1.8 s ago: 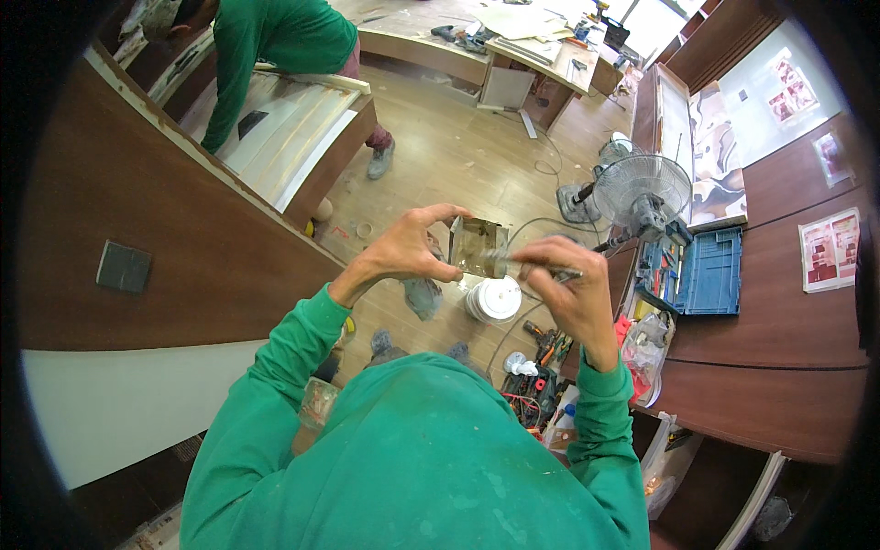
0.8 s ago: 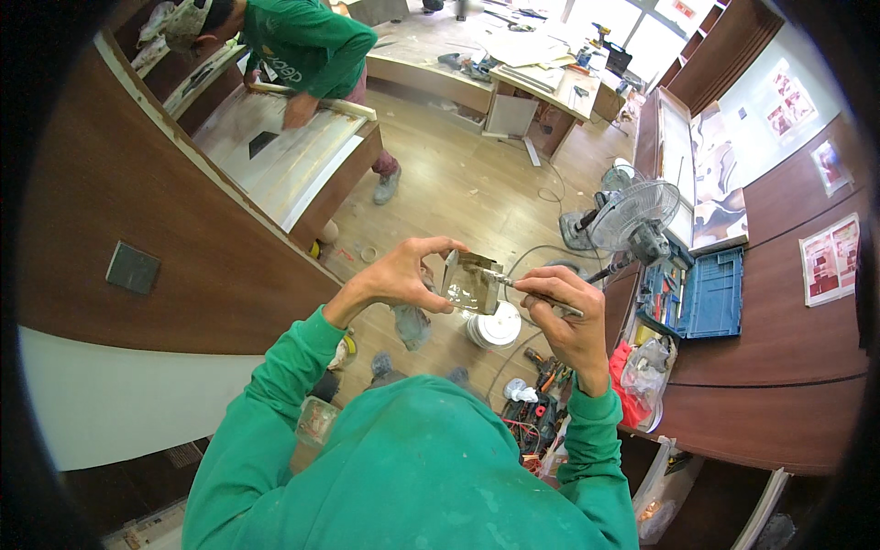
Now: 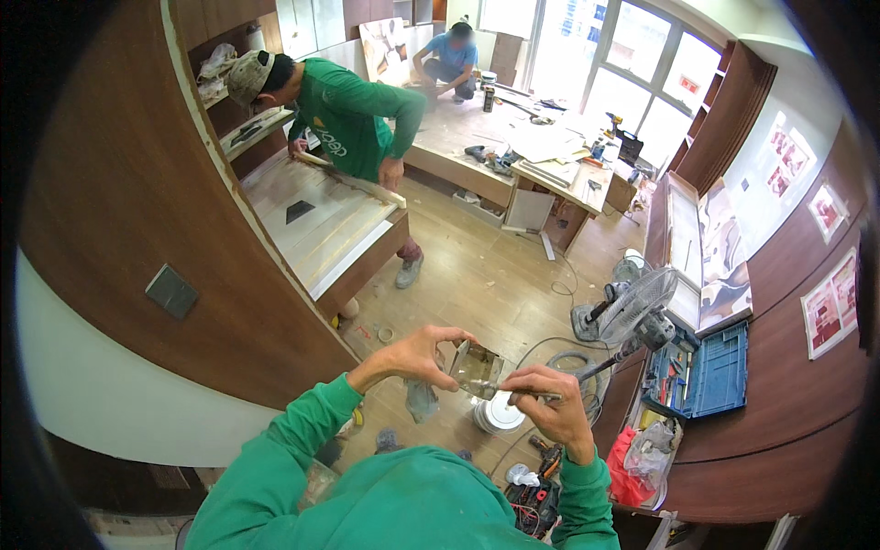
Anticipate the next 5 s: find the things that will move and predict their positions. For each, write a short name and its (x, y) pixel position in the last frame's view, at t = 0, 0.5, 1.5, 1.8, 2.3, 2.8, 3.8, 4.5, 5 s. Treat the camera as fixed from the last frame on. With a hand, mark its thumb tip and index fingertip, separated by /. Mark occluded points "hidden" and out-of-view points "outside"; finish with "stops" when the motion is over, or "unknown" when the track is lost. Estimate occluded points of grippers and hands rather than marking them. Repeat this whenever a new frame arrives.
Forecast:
small square paint tray: (477, 368) (477, 355) (475, 326) (484, 327) (484, 322) (484, 319) (482, 315) (482, 336) (497, 359)
thin paintbrush: (517, 389) (520, 374) (501, 359) (510, 357) (520, 356) (502, 362) (515, 349) (525, 352) (537, 355)
left hand: (451, 387)/(472, 343) (460, 378)/(468, 332) (479, 354)/(454, 312) (486, 354)/(463, 312) (488, 349)/(466, 308) (485, 347)/(464, 304) (480, 345)/(461, 300) (470, 364)/(469, 311) (474, 387)/(490, 331)
right hand: (521, 393)/(510, 381) (519, 378)/(518, 364) (497, 369)/(500, 356) (505, 368)/(508, 354) (515, 363)/(518, 349) (505, 366)/(506, 350) (516, 359)/(517, 345) (523, 353)/(522, 346) (529, 347)/(529, 328)

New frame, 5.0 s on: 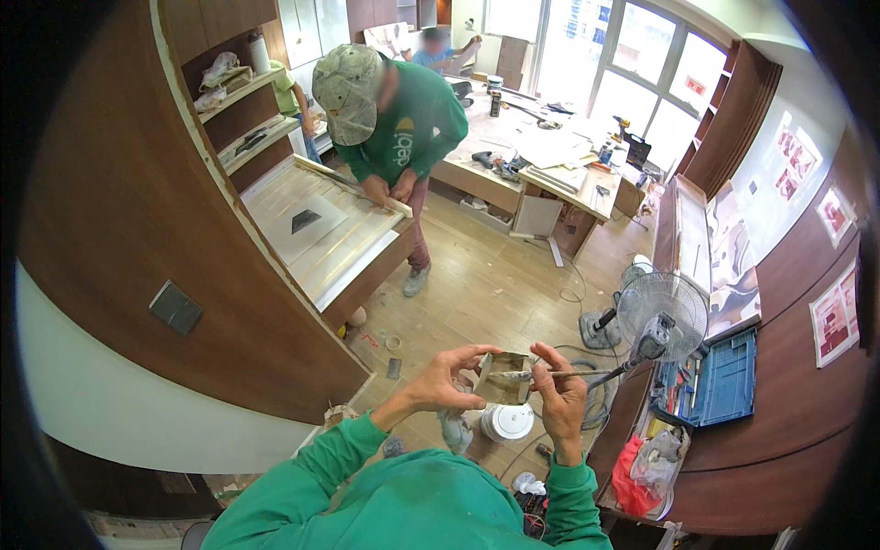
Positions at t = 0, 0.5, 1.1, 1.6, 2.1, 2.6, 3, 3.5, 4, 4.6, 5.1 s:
small square paint tray: (505, 378) (511, 378) (532, 371) (533, 381) (526, 380) (500, 390) (517, 391) (520, 387) (516, 371) (526, 376) (528, 374)
thin paintbrush: (546, 374) (553, 371) (573, 378) (571, 390) (567, 385) (543, 388) (560, 390) (576, 384) (571, 390) (574, 396) (577, 383)
left hand: (481, 406)/(499, 349) (475, 403)/(494, 344) (507, 377)/(509, 368) (516, 374)/(502, 370) (509, 370)/(492, 375) (490, 369)/(473, 371) (500, 391)/(489, 367) (498, 409)/(516, 355) (502, 402)/(503, 350) (501, 404)/(514, 350) (504, 402)/(517, 347)
right hand: (538, 366)/(538, 347) (539, 359)/(532, 347) (555, 361)/(560, 346) (554, 372)/(558, 358) (548, 368)/(552, 352) (524, 376)/(526, 360) (541, 377)/(539, 366) (550, 370)/(547, 355) (553, 384)/(554, 380) (559, 388)/(555, 385) (564, 378)/(560, 379)

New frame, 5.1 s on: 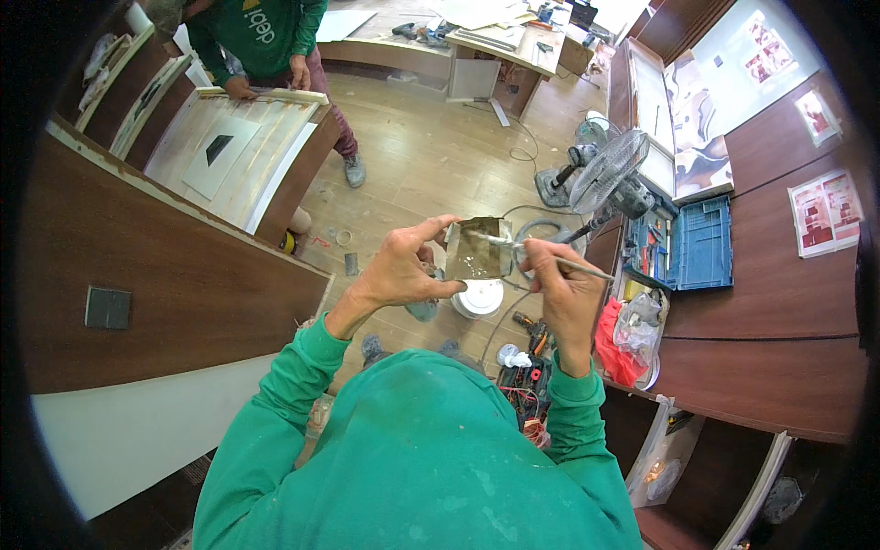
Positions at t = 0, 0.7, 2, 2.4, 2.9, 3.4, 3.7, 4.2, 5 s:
small square paint tray: (478, 249) (480, 249) (474, 251) (472, 264) (472, 266) (470, 265) (470, 262) (472, 261) (477, 253)
thin paintbrush: (540, 254) (539, 273) (540, 266) (515, 298) (529, 297) (532, 275) (531, 281) (535, 272) (530, 292)
left hand: (456, 288)/(459, 218) (460, 286)/(462, 217) (461, 294)/(463, 220) (450, 301)/(465, 233) (442, 301)/(460, 236) (444, 296)/(460, 231) (443, 297)/(459, 231) (446, 299)/(461, 230) (457, 291)/(461, 225)
right hand: (523, 250)/(518, 251) (525, 259)/(525, 258) (521, 264)/(519, 259) (508, 294)/(502, 282) (510, 297)/(500, 283) (514, 283)/(505, 269) (513, 287)/(504, 270) (513, 274)/(511, 263) (513, 277)/(517, 274)

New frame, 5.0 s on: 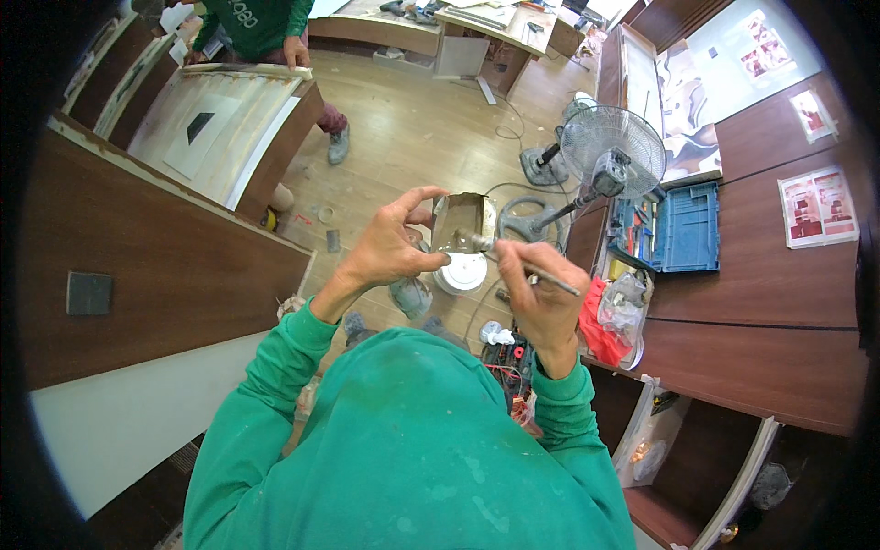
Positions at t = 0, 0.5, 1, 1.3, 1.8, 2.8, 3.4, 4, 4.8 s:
small square paint tray: (463, 223) (463, 221) (460, 222) (462, 225) (464, 226) (457, 221) (453, 224) (465, 242) (477, 245)
thin paintbrush: (520, 261) (516, 259) (515, 263) (506, 269) (509, 263) (495, 274) (531, 256) (558, 254) (588, 261)
left hand: (442, 261)/(448, 194) (446, 256)/(443, 192) (447, 259)/(440, 192) (445, 262)/(444, 195) (445, 263)/(447, 195) (441, 258)/(443, 189) (436, 262)/(435, 194) (437, 278)/(454, 203) (453, 281)/(463, 208)
right hand: (502, 246)/(506, 243) (497, 241)/(504, 251) (500, 251)/(502, 245) (493, 257)/(493, 247) (491, 262)/(490, 248) (484, 263)/(479, 245) (519, 262)/(519, 245) (559, 255)/(557, 243) (589, 257)/(585, 245)

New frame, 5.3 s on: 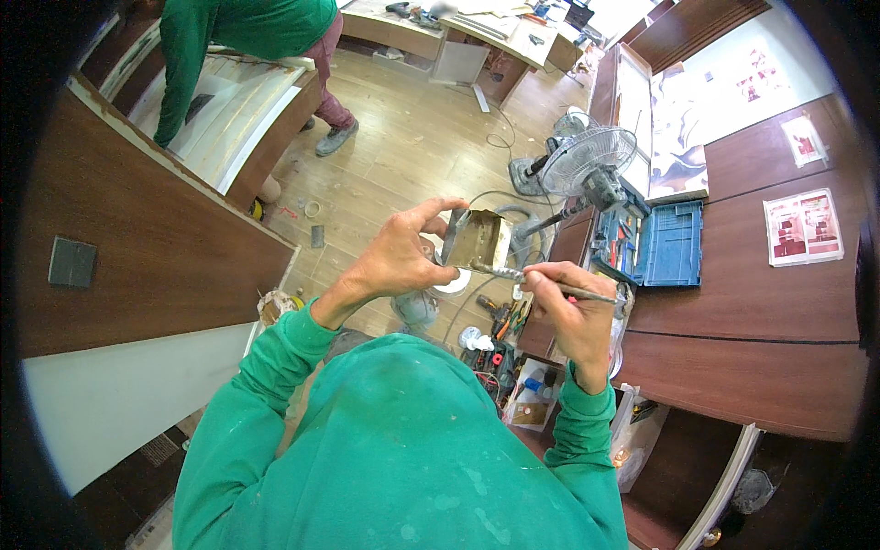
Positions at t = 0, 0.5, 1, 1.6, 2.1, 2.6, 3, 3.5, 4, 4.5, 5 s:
small square paint tray: (476, 241) (479, 239) (475, 233) (474, 234) (469, 235) (472, 238) (470, 233) (473, 232) (475, 225) (471, 214) (465, 207)
thin paintbrush: (545, 283) (525, 276) (536, 259) (536, 264) (545, 271) (540, 268) (541, 276) (524, 269) (545, 260) (513, 264) (530, 242)
left hand: (456, 276)/(467, 204) (450, 270)/(468, 204) (446, 267)/(468, 200) (443, 268)/(463, 201) (440, 274)/(456, 202) (441, 277)/(459, 205) (445, 271)/(460, 199) (453, 269)/(464, 195) (453, 261)/(461, 188) (451, 251)/(453, 178) (450, 247)/(443, 175)
right hand: (536, 270)/(532, 264) (519, 274)/(512, 266) (524, 260)/(519, 248) (523, 255)/(518, 243) (524, 264)/(522, 253) (526, 266)/(525, 255) (525, 269)/(522, 260) (514, 261)/(512, 256) (533, 252)/(532, 249) (512, 252)/(511, 246) (521, 239)/(516, 233)

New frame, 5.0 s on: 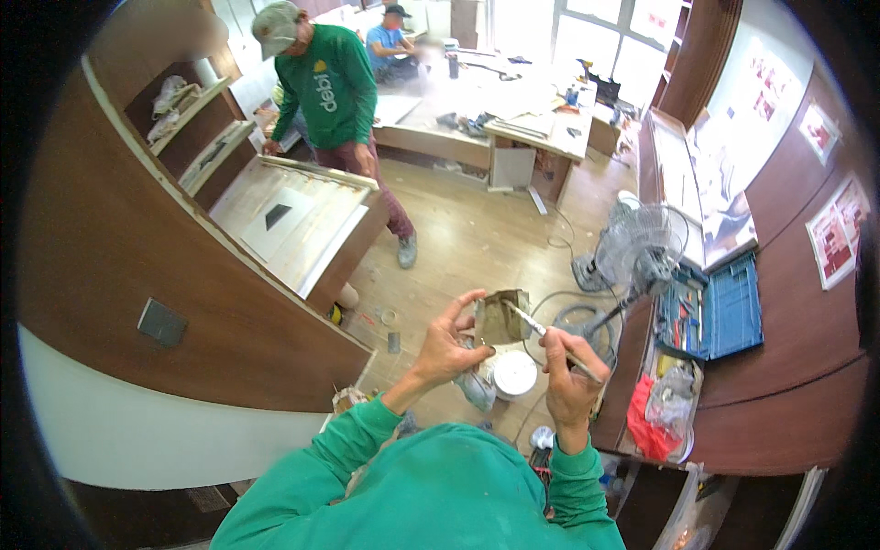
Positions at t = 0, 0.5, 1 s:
thin paintbrush: (553, 341) (531, 356) (558, 334)
right hand: (544, 339)/(541, 335) (525, 348)/(524, 337) (566, 332)/(556, 324)

